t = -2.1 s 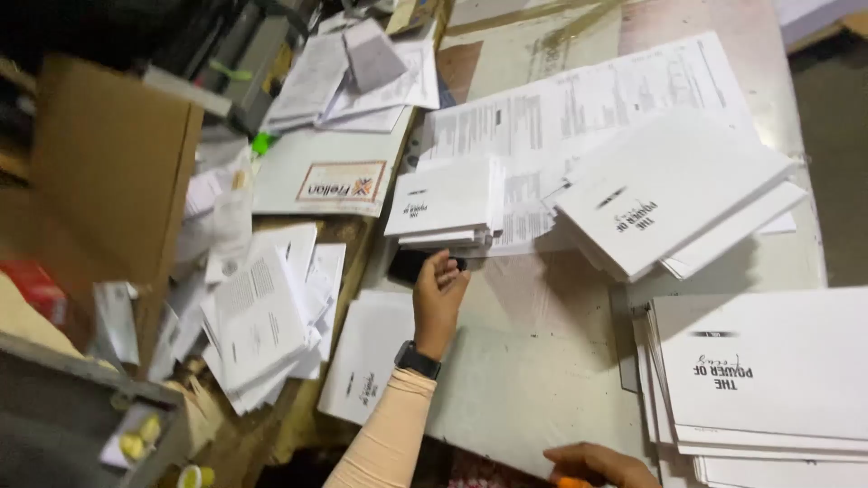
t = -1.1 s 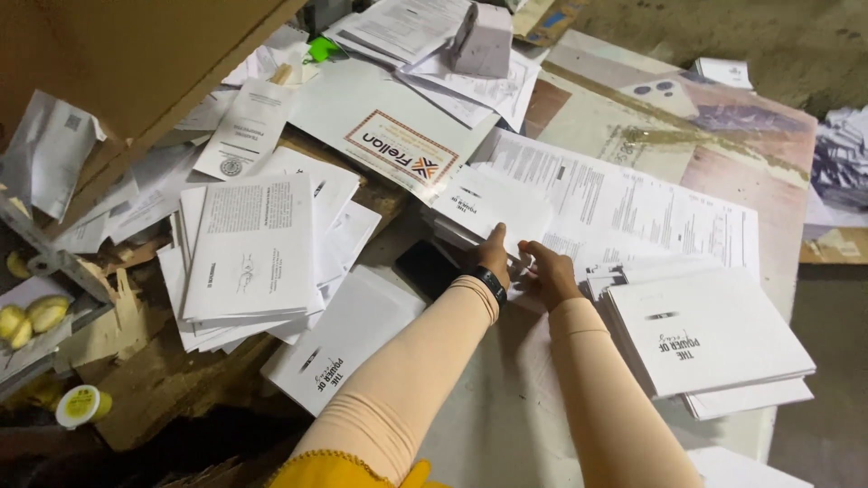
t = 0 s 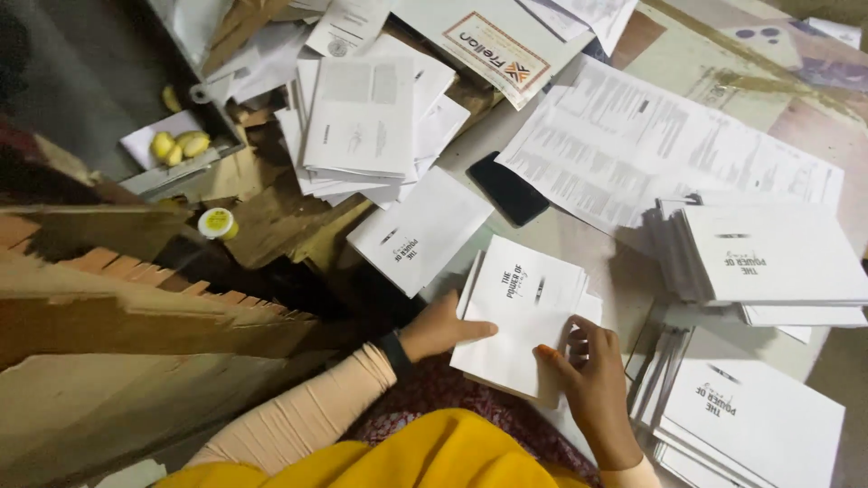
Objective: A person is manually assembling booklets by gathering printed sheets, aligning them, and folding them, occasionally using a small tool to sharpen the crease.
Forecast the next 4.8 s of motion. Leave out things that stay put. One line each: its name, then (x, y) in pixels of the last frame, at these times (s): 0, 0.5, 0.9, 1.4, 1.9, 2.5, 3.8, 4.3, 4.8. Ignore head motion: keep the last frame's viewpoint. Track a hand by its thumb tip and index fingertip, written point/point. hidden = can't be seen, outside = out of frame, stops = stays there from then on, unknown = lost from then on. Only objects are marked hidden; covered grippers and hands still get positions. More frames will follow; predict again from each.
stack of folded printed sheets: (522, 319) (524, 323) (553, 348) (531, 338) (531, 340) (542, 313) (575, 356) (576, 356) (544, 318)
left hand: (495, 330)/(489, 310) (498, 327)/(471, 291) (529, 351)/(524, 315) (514, 294)/(534, 292) (531, 329)/(530, 301) (508, 279)/(509, 277) (586, 336)/(572, 291) (581, 334)/(572, 308) (525, 279)/(512, 285)
right hand: (540, 347)/(570, 321) (537, 353)/(573, 321) (571, 371)/(625, 332) (564, 430)/(562, 411) (555, 423)/(563, 415) (632, 390)/(613, 364) (571, 390)/(547, 402) (573, 398)/(511, 417) (631, 370)/(599, 367)

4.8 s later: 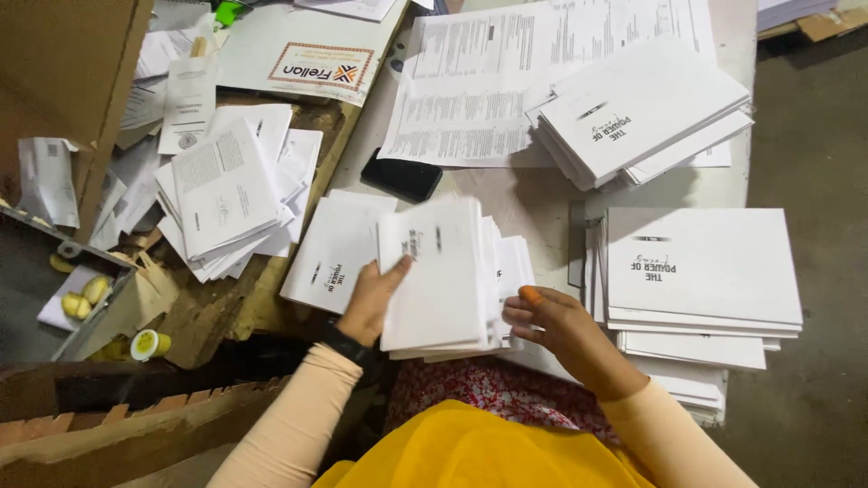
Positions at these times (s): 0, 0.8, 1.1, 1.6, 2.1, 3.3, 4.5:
stack of folded printed sheets: (437, 278) (430, 314) (476, 304) (457, 311) (445, 277) (486, 302) (446, 288)
left hand: (412, 252)/(413, 261) (427, 280)/(424, 252) (492, 278)/(470, 238) (466, 289)/(466, 263) (425, 246)/(424, 269) (507, 281)/(486, 253) (452, 253)/(404, 270)
right hand: (521, 285)/(517, 294) (450, 356)/(442, 304) (486, 329)/(473, 316) (473, 338)/(455, 336) (514, 285)/(519, 280) (495, 336)/(480, 328) (528, 266)/(522, 279)

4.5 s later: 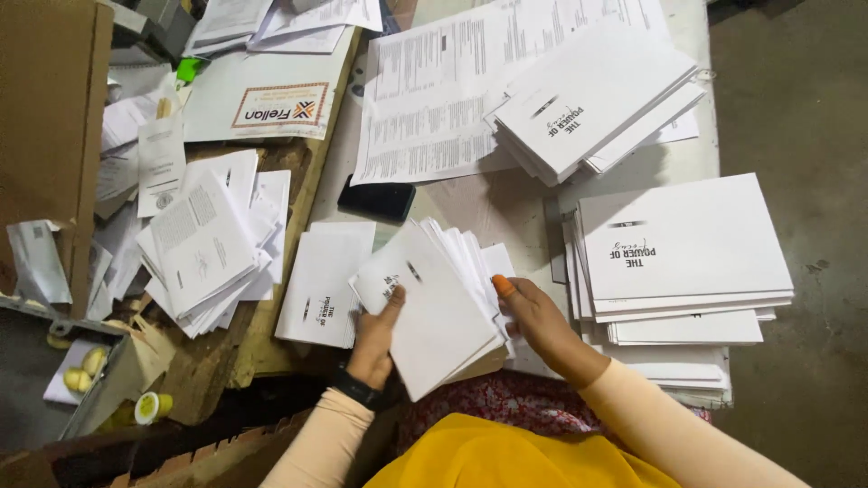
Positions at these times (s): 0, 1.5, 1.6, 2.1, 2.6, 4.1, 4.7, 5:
stack of folded printed sheets: (427, 305) (403, 324) (420, 320) (463, 303) (453, 321) (432, 305) (435, 279) (425, 270)
left hand: (424, 270)/(386, 292) (384, 279)/(394, 268) (404, 273)/(421, 257) (477, 275)/(452, 245) (445, 284)/(436, 281) (410, 302)/(398, 275) (425, 342)/(371, 258) (430, 338)/(380, 266)
right hand: (498, 275)/(501, 285) (504, 369)/(497, 375) (506, 372)/(504, 387) (504, 391)/(497, 380) (487, 380)/(475, 360) (458, 338)/(468, 287) (456, 318)/(484, 226) (436, 323)/(456, 249)

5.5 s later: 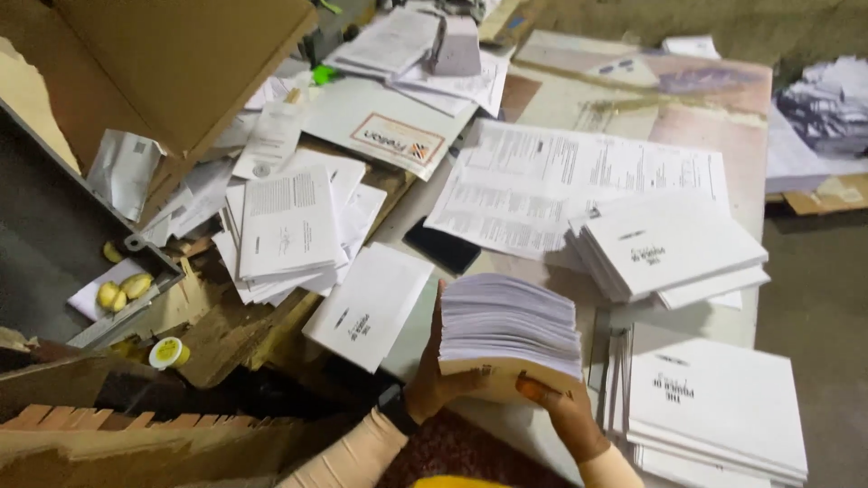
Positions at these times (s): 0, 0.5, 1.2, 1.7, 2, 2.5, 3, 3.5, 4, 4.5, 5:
stack of folded printed sheets: (509, 336) (512, 344) (479, 340) (481, 338) (500, 341) (503, 346) (503, 343) (482, 340) (475, 354) (508, 326) (513, 339)
left hand: (487, 375)/(437, 284) (491, 379)/(465, 308) (467, 396)/(435, 299) (463, 393)/(436, 296) (474, 391)/(447, 294) (482, 381)/(467, 315) (483, 374)/(469, 314) (443, 360)/(421, 284) (454, 353)/(457, 335) (476, 345)/(460, 285) (481, 361)/(461, 284)
right hand: (521, 383)/(528, 340) (520, 383)/(529, 359) (482, 387)/(506, 293) (474, 394)/(521, 275) (522, 407)/(578, 296) (505, 382)/(536, 319) (503, 374)/(533, 328) (519, 356)/(528, 340) (496, 376)/(506, 351) (525, 367)/(567, 318) (502, 369)/(513, 342)

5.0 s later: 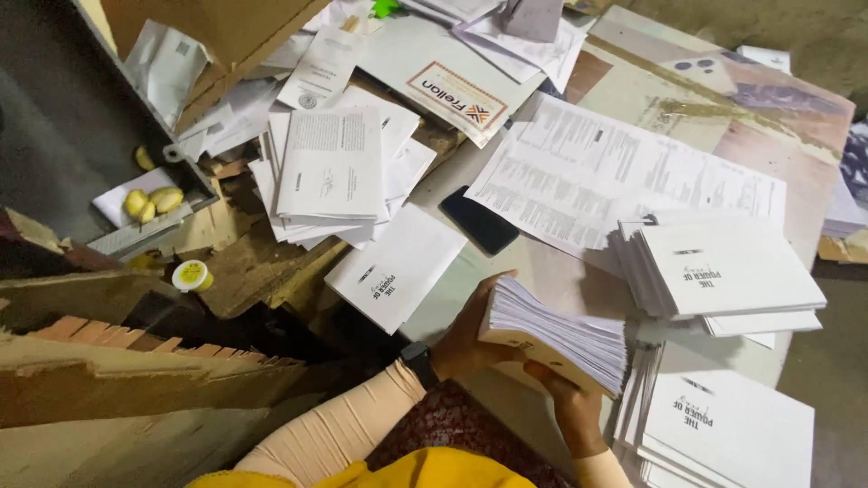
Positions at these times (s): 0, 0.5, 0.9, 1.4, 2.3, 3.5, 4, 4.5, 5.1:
stack of folded printed sheets: (553, 339) (546, 330) (545, 338) (545, 338) (530, 381) (519, 375) (519, 388) (513, 383) (482, 367)
folded white title sheet: hidden hidden hidden hidden (549, 272) (540, 287) (542, 287) (605, 234) (428, 181)
left hand: (524, 357)/(511, 272) (517, 370)/(492, 260) (520, 373)/(495, 265) (521, 381)/(493, 267) (488, 336)/(494, 340) (498, 366)/(488, 347) (498, 369)/(490, 350) (475, 356)/(483, 354) (467, 358)/(487, 348)
right hand: (530, 364)/(546, 340) (629, 386)/(622, 292) (590, 321)/(583, 306) (593, 301)/(590, 297) (590, 251)/(596, 230) (573, 269)/(585, 257) (545, 320)/(548, 293) (591, 284)/(607, 276) (442, 197)/(443, 190)

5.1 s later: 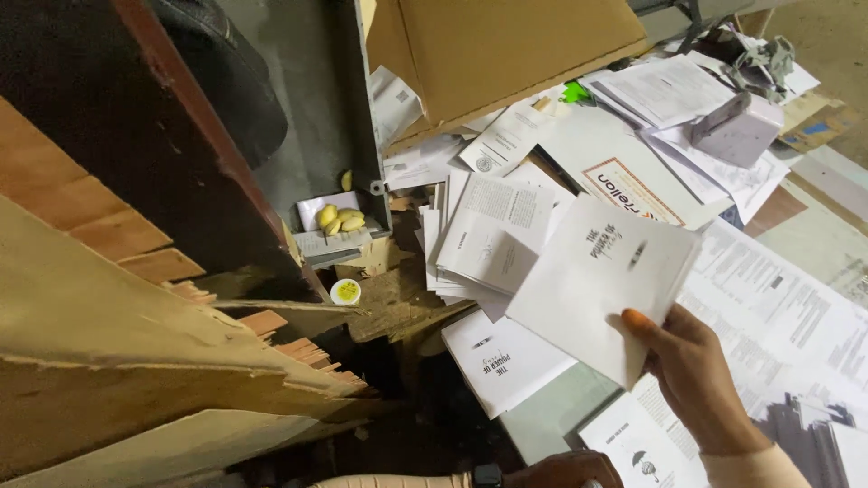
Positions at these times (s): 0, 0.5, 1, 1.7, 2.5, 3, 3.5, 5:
folded white title sheet: (604, 287) (510, 221) stops
folded white title sheet: (505, 359) (505, 359) (519, 345) (705, 337) (682, 435) (701, 421) (701, 421) hidden
left hand: outside (586, 478)/outside outside outside outside outside/(615, 486) outside/(675, 449) outside/(660, 440)
right hand: (625, 316)/(621, 304) (599, 265)/(579, 295) (537, 357)/(546, 376) (745, 375)/(747, 358) (664, 402)/(640, 420) outside/(701, 443) outside outside

